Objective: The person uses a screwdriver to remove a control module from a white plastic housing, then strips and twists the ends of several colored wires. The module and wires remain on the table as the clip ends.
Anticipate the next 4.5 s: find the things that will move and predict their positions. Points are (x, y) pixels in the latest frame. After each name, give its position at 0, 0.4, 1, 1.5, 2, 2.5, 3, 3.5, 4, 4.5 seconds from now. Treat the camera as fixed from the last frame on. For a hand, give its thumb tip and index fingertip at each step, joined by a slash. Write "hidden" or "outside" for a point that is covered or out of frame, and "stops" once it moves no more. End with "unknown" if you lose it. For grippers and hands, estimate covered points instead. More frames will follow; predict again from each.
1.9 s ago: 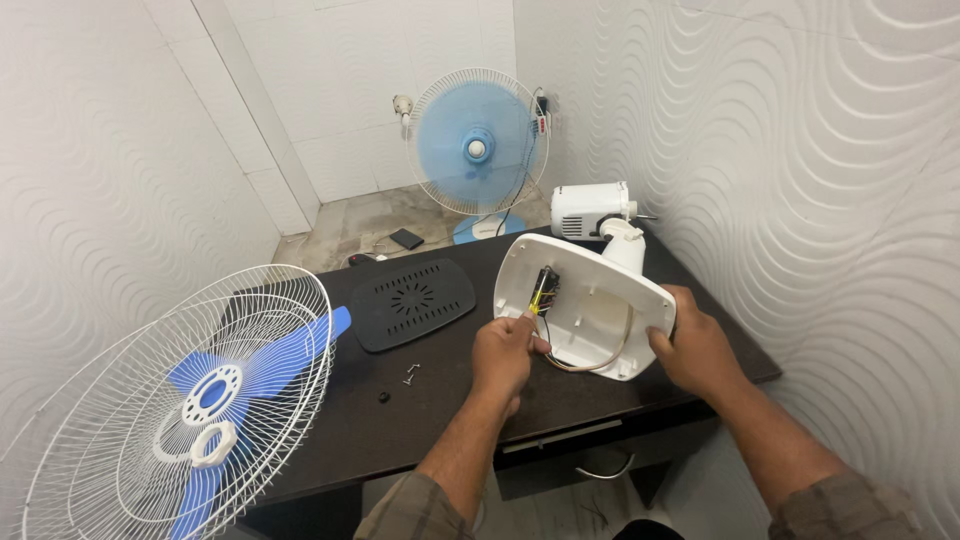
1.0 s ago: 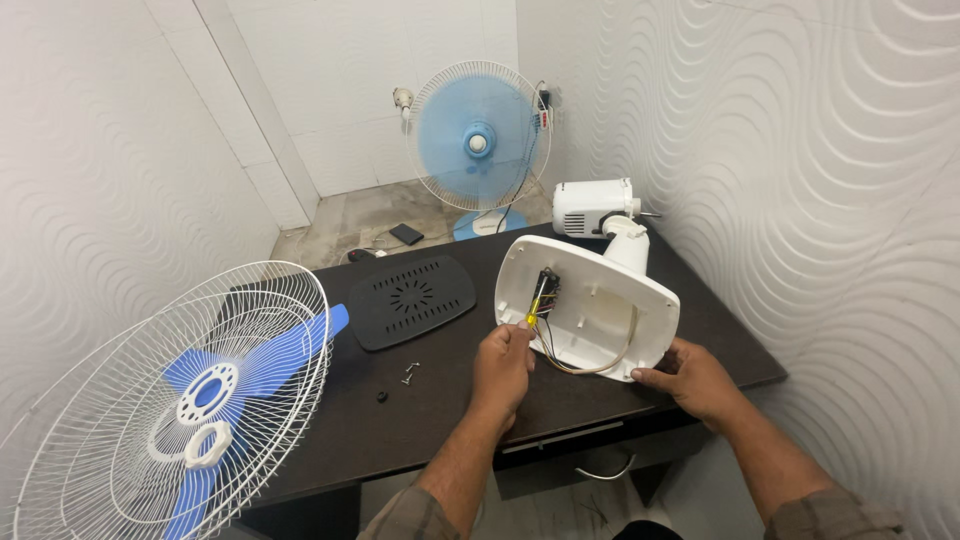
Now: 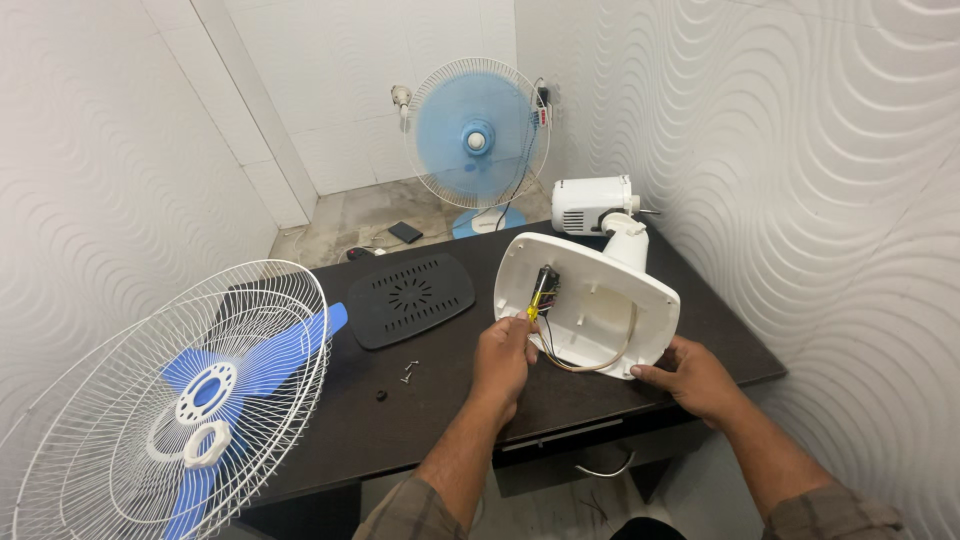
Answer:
left hand: (523, 314)/(542, 335) (536, 319)/(537, 326) (524, 312)/(545, 325) (536, 320)/(555, 329) (539, 316)/(547, 316) (535, 312)/(532, 316) (536, 314)/(526, 315) (530, 309)/(531, 316) (534, 311)/(528, 314) (529, 308)/(520, 311)

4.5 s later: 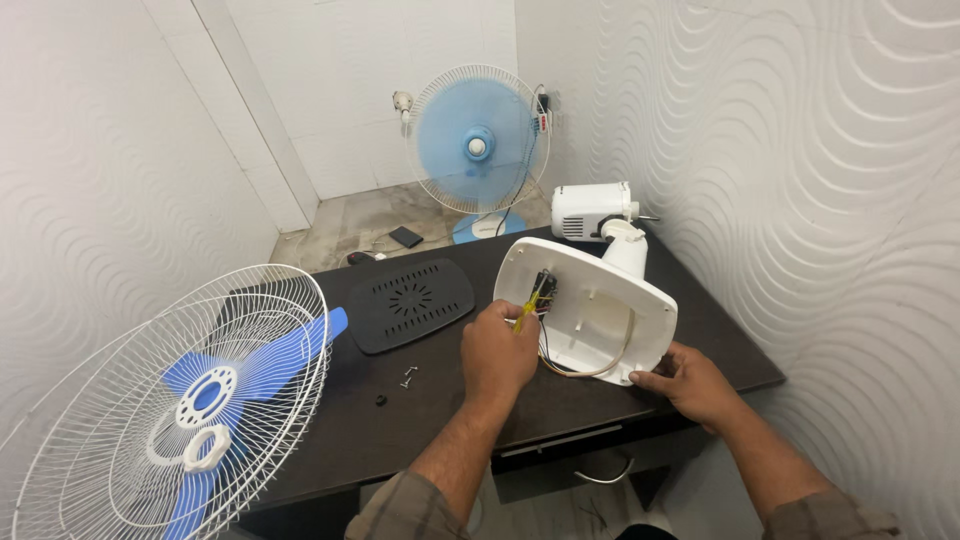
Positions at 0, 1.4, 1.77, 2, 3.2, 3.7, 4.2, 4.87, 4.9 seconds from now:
yellow screwdriver: (530, 305) (536, 301) (539, 306) (539, 303) (543, 301) (539, 303) (518, 306) (541, 277) (541, 276)
left hand: (531, 313)/(522, 315) (538, 306)/(531, 321) (530, 306)/(548, 319) (549, 312)/(538, 313) (543, 308)/(545, 311) (538, 313)/(543, 314) (547, 307)/(540, 312) (551, 281)/(544, 271) (550, 279)/(543, 271)

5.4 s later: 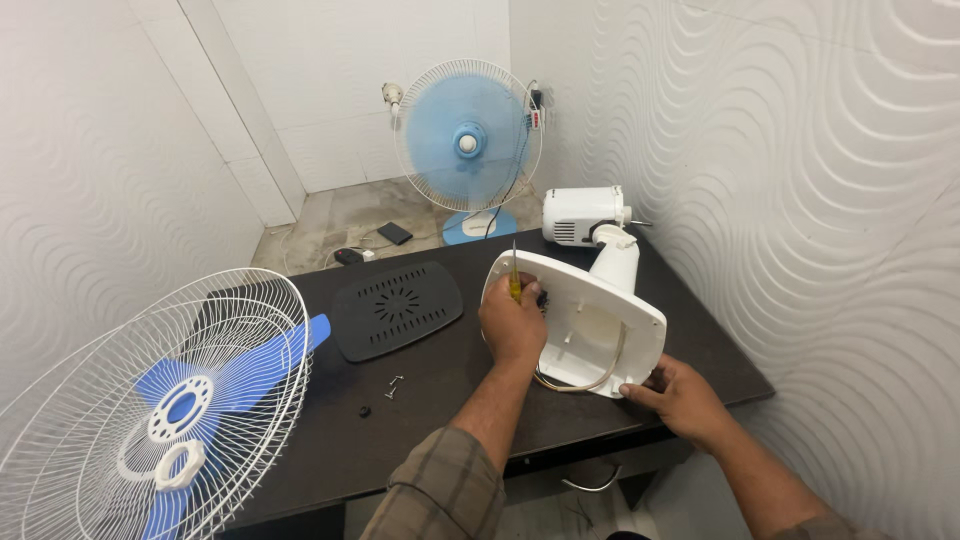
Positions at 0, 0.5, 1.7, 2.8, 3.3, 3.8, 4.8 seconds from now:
yellow screwdriver: (514, 278) (520, 286) (513, 295) (538, 340) (537, 334) stops
left hand: (535, 284)/(529, 285) (539, 290)/(532, 278) (533, 295)/(518, 287) (541, 347)/(539, 337) (536, 350)/(545, 343) (535, 348)/(547, 345) (528, 342)/(528, 345)
right hand: (624, 388)/(621, 368) (636, 352)/(650, 307) (647, 323)/(645, 314) (550, 369)/(534, 377) (543, 363)/(528, 374) (541, 364)/(527, 373) (534, 365)/(521, 372)

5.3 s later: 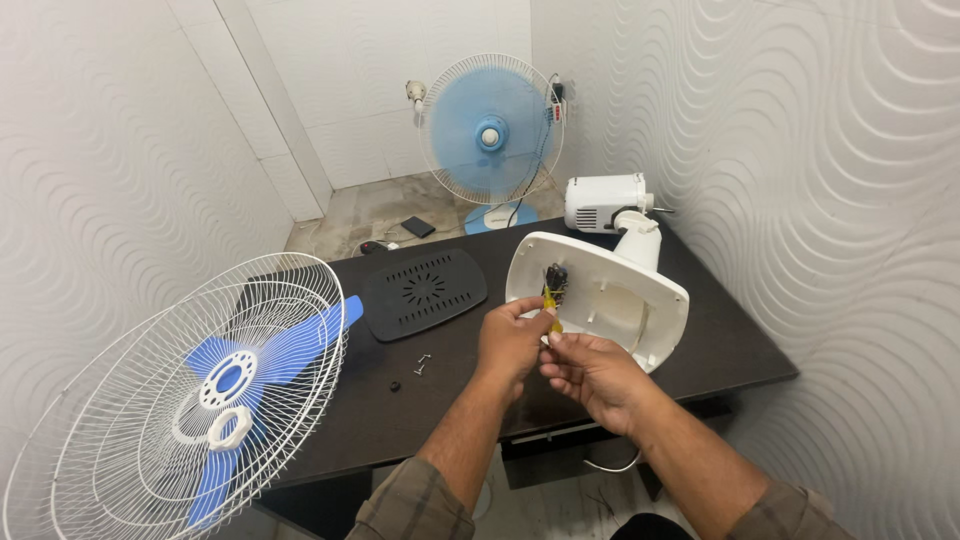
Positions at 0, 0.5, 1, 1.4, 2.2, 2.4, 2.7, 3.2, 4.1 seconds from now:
yellow screwdriver: (552, 312) (574, 325) (744, 319) (732, 323) (730, 324) (730, 324) (729, 321) (766, 332) (525, 385)
black switch module with blue buttons and wires: (554, 285) (554, 285) (552, 283) (555, 283) (552, 284) (554, 288) (531, 305) (472, 364) (479, 356)
left hand: (553, 310)/(548, 300) (560, 323)/(565, 320) (551, 284)/(531, 260) (557, 271)/(552, 253) (550, 266)/(551, 263) (550, 266)/(551, 264) (515, 285)/(518, 279) (443, 356)/(443, 354) (461, 378)/(458, 373)
right hand: (555, 332)/(546, 346) (574, 354)/(567, 357) (732, 326)/(722, 327) (720, 331)/(707, 336) (716, 333)/(703, 337) (715, 333)/(702, 337) (714, 336)/(704, 337) (743, 346)/(735, 338) (530, 377)/(550, 374)

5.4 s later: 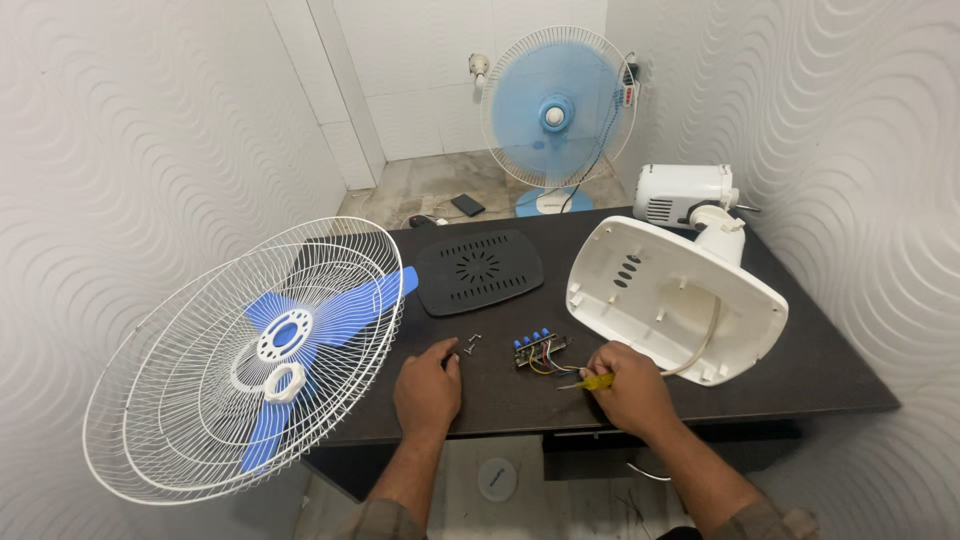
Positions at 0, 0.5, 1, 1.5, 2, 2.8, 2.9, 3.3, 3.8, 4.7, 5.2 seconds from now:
yellow screwdriver: (593, 382) (575, 381) (531, 347) (435, 334) (443, 343) stops
left hand: (454, 358)/(451, 340) (543, 392)/(528, 358) (520, 358)/(523, 346) (442, 354)/(434, 337) (448, 368)/(441, 357) (535, 369)/(525, 353) (532, 368)/(524, 356) (523, 361)/(523, 361) (515, 353)/(516, 358) (531, 375)/(519, 344) (528, 375)/(521, 349)
right hand: (582, 372)/(609, 375) (585, 368)/(596, 367) (575, 374)/(585, 351) (579, 374)/(580, 368) (561, 377)/(568, 337) (552, 379)/(556, 339) (556, 376)/(558, 340) (562, 366)/(558, 343) (560, 367)/(555, 343) (572, 355)/(575, 336) (572, 358)/(576, 341)

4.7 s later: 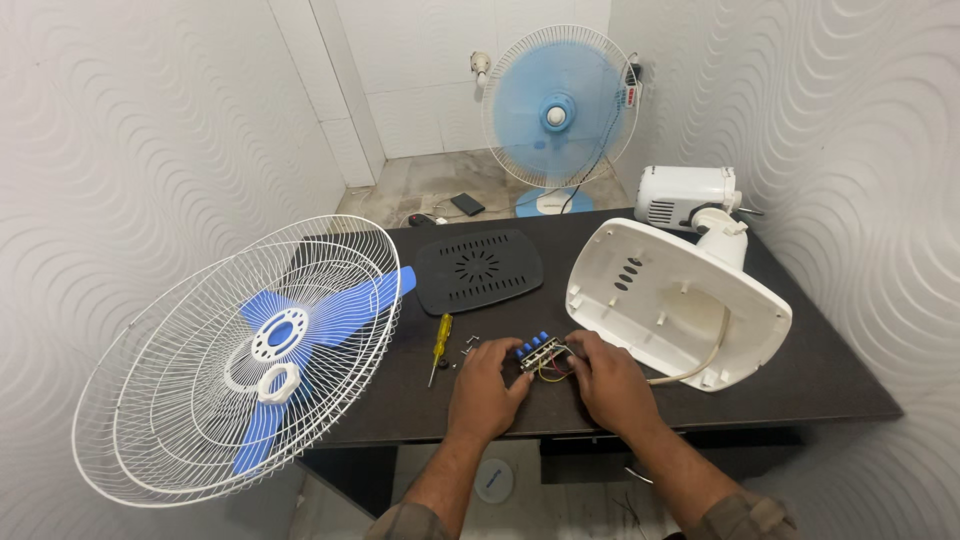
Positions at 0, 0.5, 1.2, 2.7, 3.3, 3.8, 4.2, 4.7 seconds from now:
right hand: (571, 358)/(573, 339) (570, 360)/(574, 343) (552, 381)/(559, 366) (572, 371)/(560, 369) (558, 381)/(563, 371) (561, 386)/(566, 378) (554, 397)/(562, 387) (550, 389)/(571, 369)

